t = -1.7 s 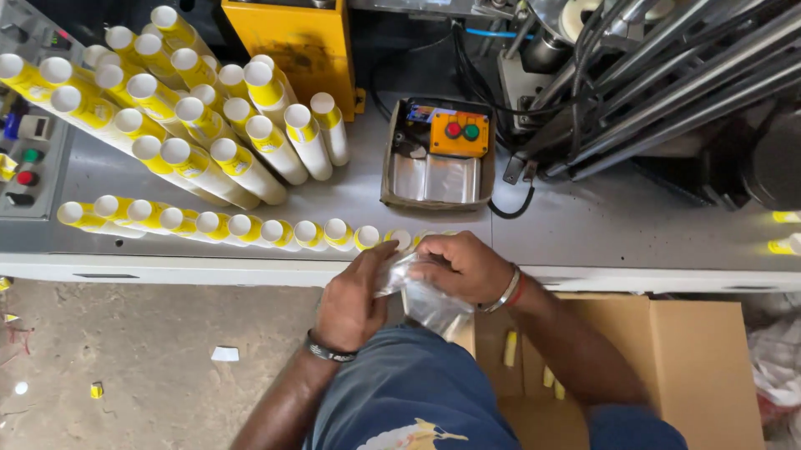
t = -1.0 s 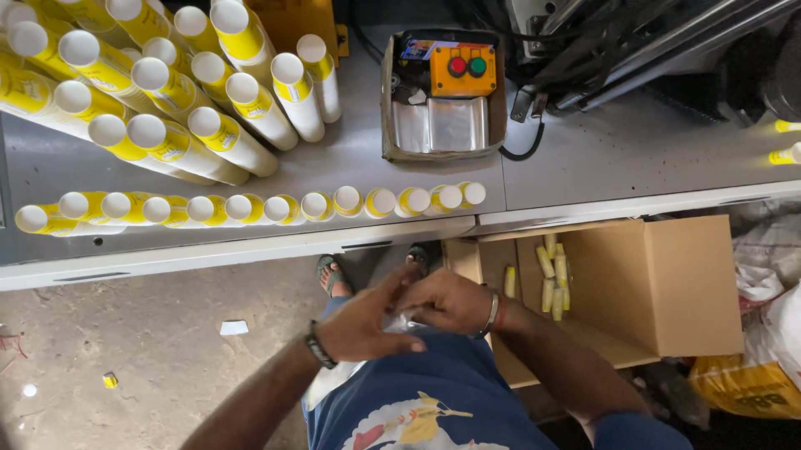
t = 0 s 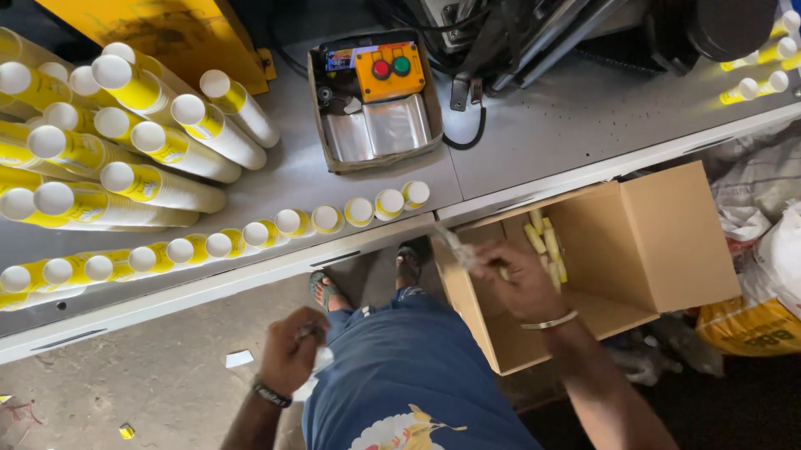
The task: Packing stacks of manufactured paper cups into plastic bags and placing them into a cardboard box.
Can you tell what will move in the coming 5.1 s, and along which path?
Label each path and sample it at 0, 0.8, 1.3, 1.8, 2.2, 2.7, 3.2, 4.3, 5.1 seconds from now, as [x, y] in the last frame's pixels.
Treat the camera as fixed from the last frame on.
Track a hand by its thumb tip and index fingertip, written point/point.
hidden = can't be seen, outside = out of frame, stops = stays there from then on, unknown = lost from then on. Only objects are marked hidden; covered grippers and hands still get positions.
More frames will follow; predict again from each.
short stack of yellow and white paper cups: [414, 195] [416, 184] [437, 172] stops
short stack of yellow and white paper cups: [388, 205] [388, 205] [388, 205] [388, 205] [388, 205] [388, 205] [392, 263] [392, 301] [438, 316]
bundle of clear plastic bags: [313, 365] [354, 314] [376, 305] [345, 331] [365, 367] [388, 349] [397, 309] [367, 314] [359, 322]
clear plastic bag: [459, 249] hidden hidden [365, 325] [370, 393] [372, 338] [385, 278] [396, 293] [438, 316]
left hand: [314, 334]/[327, 323] [382, 333]/[356, 283] [385, 334]/[365, 275] [393, 356]/[394, 326] [389, 388]/[381, 372] [392, 305]/[391, 305] [399, 268]/[372, 249] [398, 330]/[392, 283] [391, 348]/[362, 274]
right hand: [475, 272]/[475, 266] [421, 194]/[414, 169] [399, 325]/[395, 301] [407, 296]/[404, 286] [413, 382]/[409, 371] [404, 274]/[404, 280] [395, 242]/[394, 242] [418, 292]/[413, 277] [392, 333]/[383, 311]

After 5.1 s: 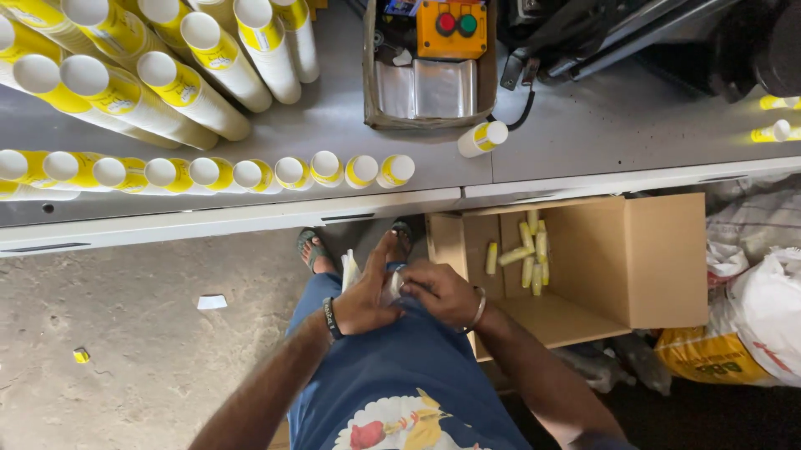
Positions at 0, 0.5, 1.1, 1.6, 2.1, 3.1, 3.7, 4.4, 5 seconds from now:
bundle of clear plastic bags: [373, 278] [330, 287] [388, 275] [350, 261] [330, 228] [319, 254] [328, 270] [393, 306] [384, 326]
clear plastic bag: hidden [420, 272] [398, 214] [380, 270] [375, 278] [363, 296] [370, 277] [408, 309] [400, 311]
left hand: [400, 310]/[386, 230] [320, 279]/[327, 274] [393, 280]/[390, 244] [340, 232]/[327, 221] [309, 191]/[276, 183] [320, 265]/[331, 264] [367, 299]/[342, 257] [392, 317]/[398, 262] [403, 315]/[398, 311]
right hand: [406, 294]/[399, 271] [497, 249]/[485, 259] [454, 327]/[456, 322] [411, 261]/[420, 268] [390, 257]/[388, 258] [355, 275]/[350, 251] [392, 281]/[386, 276] [418, 322]/[421, 317] [424, 333]/[424, 322]

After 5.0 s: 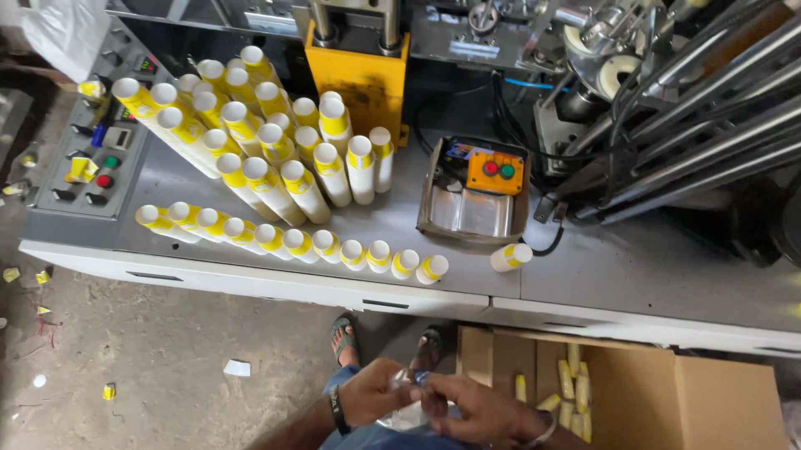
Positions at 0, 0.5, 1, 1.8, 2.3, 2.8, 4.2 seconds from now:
short stack of yellow and white paper cups: [432, 269] [432, 269] [425, 282] [483, 404] [425, 351] [533, 397] hidden
bundle of clear plastic bags: [400, 406] [400, 401] [440, 347] [406, 342] [420, 385] [402, 356] [416, 371]
clear plastic bag: [417, 394] [449, 422] [434, 284] [480, 399] [425, 351] [533, 393] hidden
left hand: [419, 397]/[415, 395] [408, 366]/[406, 376] [433, 302]/[431, 290] [447, 372]/[465, 366] [425, 369]/[427, 333] [409, 382]/[404, 312] [415, 377]/[421, 327]
right hand: [436, 420]/[437, 409] [460, 388]/[455, 390] [434, 260]/[428, 264] [470, 354]/[468, 351] [439, 353]/[436, 339] [516, 379]/[521, 380] [432, 363]/[441, 346]

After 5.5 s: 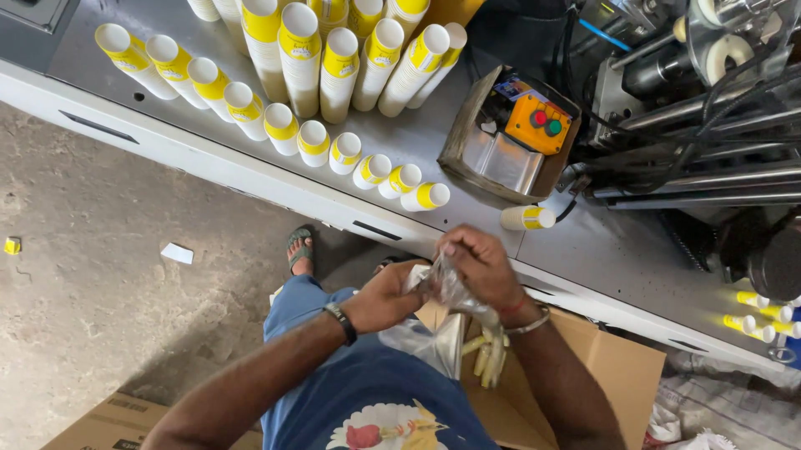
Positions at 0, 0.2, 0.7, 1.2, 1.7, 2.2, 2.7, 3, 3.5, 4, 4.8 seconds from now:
short stack of yellow and white paper cups: [424, 198] [417, 203] [459, 350] [459, 331] [458, 315] hidden hidden hidden hidden hidden hidden
short stack of yellow and white paper cups: [399, 183] [399, 183] [399, 183] [399, 183] [399, 183] [399, 183] [399, 183] [399, 183] [399, 183] [399, 183] [402, 205]
bundle of clear plastic bags: [419, 337] [453, 311] [426, 294] [404, 279] [401, 283] [408, 291] [378, 286] [351, 283] [411, 290] [372, 319] [400, 272]
clear plastic bag: [461, 297] [463, 248] [457, 346] [458, 329] [458, 315] hidden hidden hidden hidden hidden hidden
clear plastic bag: hidden hidden hidden hidden hidden hidden [425, 283] [439, 241] [403, 253] [407, 355] [416, 201]
left hand: [426, 293]/[431, 287] [447, 243]/[445, 229] [427, 309]/[440, 303] [405, 291]/[404, 275] [405, 311]/[416, 286] [409, 298]/[422, 265] [370, 291]/[384, 270] [341, 266]/[354, 257] [412, 298]/[415, 278] [394, 332]/[375, 322] [405, 230]/[388, 208]
right hand: [445, 246]/[438, 250] [447, 187]/[439, 187] [437, 286]/[431, 287] [415, 305]/[409, 295] [480, 295]/[480, 302] [431, 289]/[427, 271] [474, 271]/[466, 277] [483, 262]/[489, 255] [434, 268]/[438, 265] [415, 349]/[415, 338] [408, 187]/[405, 187]

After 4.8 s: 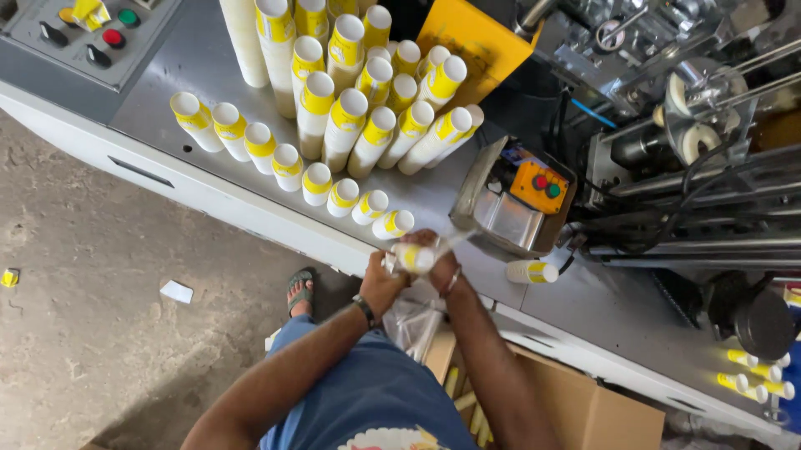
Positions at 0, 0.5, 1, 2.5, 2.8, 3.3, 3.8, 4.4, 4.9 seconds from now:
short stack of yellow and white paper cups: [413, 259] [469, 402] hidden hidden hidden hidden hidden hidden hidden
bundle of clear plastic bags: [408, 323] [411, 323] [414, 324] [385, 335] [351, 331] [394, 340] [415, 349] [419, 337] [389, 370]
clear plastic bag: [425, 255] [468, 399] hidden hidden hidden hidden hidden hidden hidden
clear plastic bag: hidden hidden hidden [438, 321] [438, 314] [437, 315] [414, 304] [434, 321] [411, 415]
left hand: [415, 282]/[399, 260] [442, 365]/[458, 362] [423, 338]/[425, 319] [379, 322]/[392, 303] [337, 296]/[352, 286] [388, 315]/[381, 309] [430, 349]/[424, 300] [417, 342]/[419, 298] [399, 376]/[401, 377]
right hand: [418, 242]/[416, 242] [460, 346]/[454, 336] [425, 343]/[423, 342] [503, 325]/[499, 330] [504, 323]/[516, 316] [491, 324]/[489, 326] [452, 326]/[454, 329] [447, 331]/[462, 319] [420, 397]/[417, 384]

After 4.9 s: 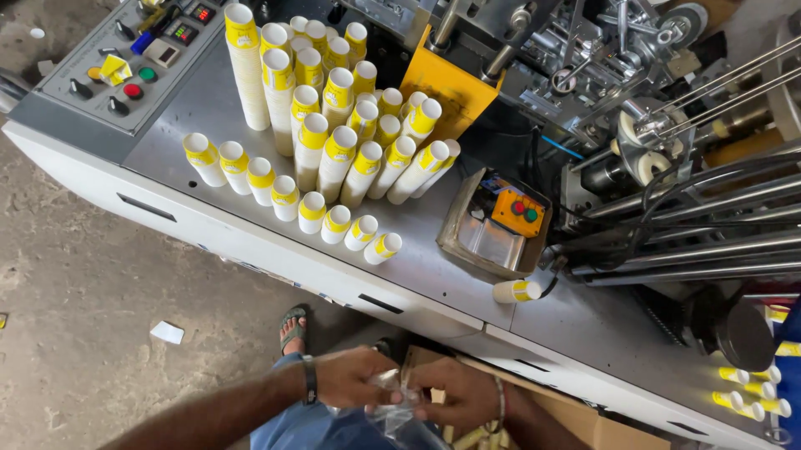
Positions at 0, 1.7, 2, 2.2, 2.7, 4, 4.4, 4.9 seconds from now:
bundle of clear plastic bags: [388, 385] [380, 362] [361, 360] [368, 361] [464, 359] [384, 358] [422, 378] [407, 353]
clear plastic bag: [411, 423] hidden [456, 375] [479, 406] [587, 421] hidden hidden hidden
clear plastic bag: hidden hidden hidden hidden hidden [416, 369] [404, 324] [444, 347]
short stack of yellow and white paper cups: hidden hidden [451, 384] [475, 407] [587, 421] hidden hidden hidden
left hand: [398, 389]/[400, 393] [362, 406]/[376, 391] [348, 403]/[363, 387] [373, 383]/[381, 369] [468, 372]/[471, 333] [380, 354]/[384, 348] [427, 395]/[431, 350] [421, 393]/[440, 362]
right hand: [419, 409]/[416, 397] [420, 397]/[417, 389] [479, 356]/[478, 352] [462, 399]/[457, 396] [486, 389]/[495, 359] [440, 375]/[437, 363] [437, 389]/[442, 354] [453, 363]/[458, 359]

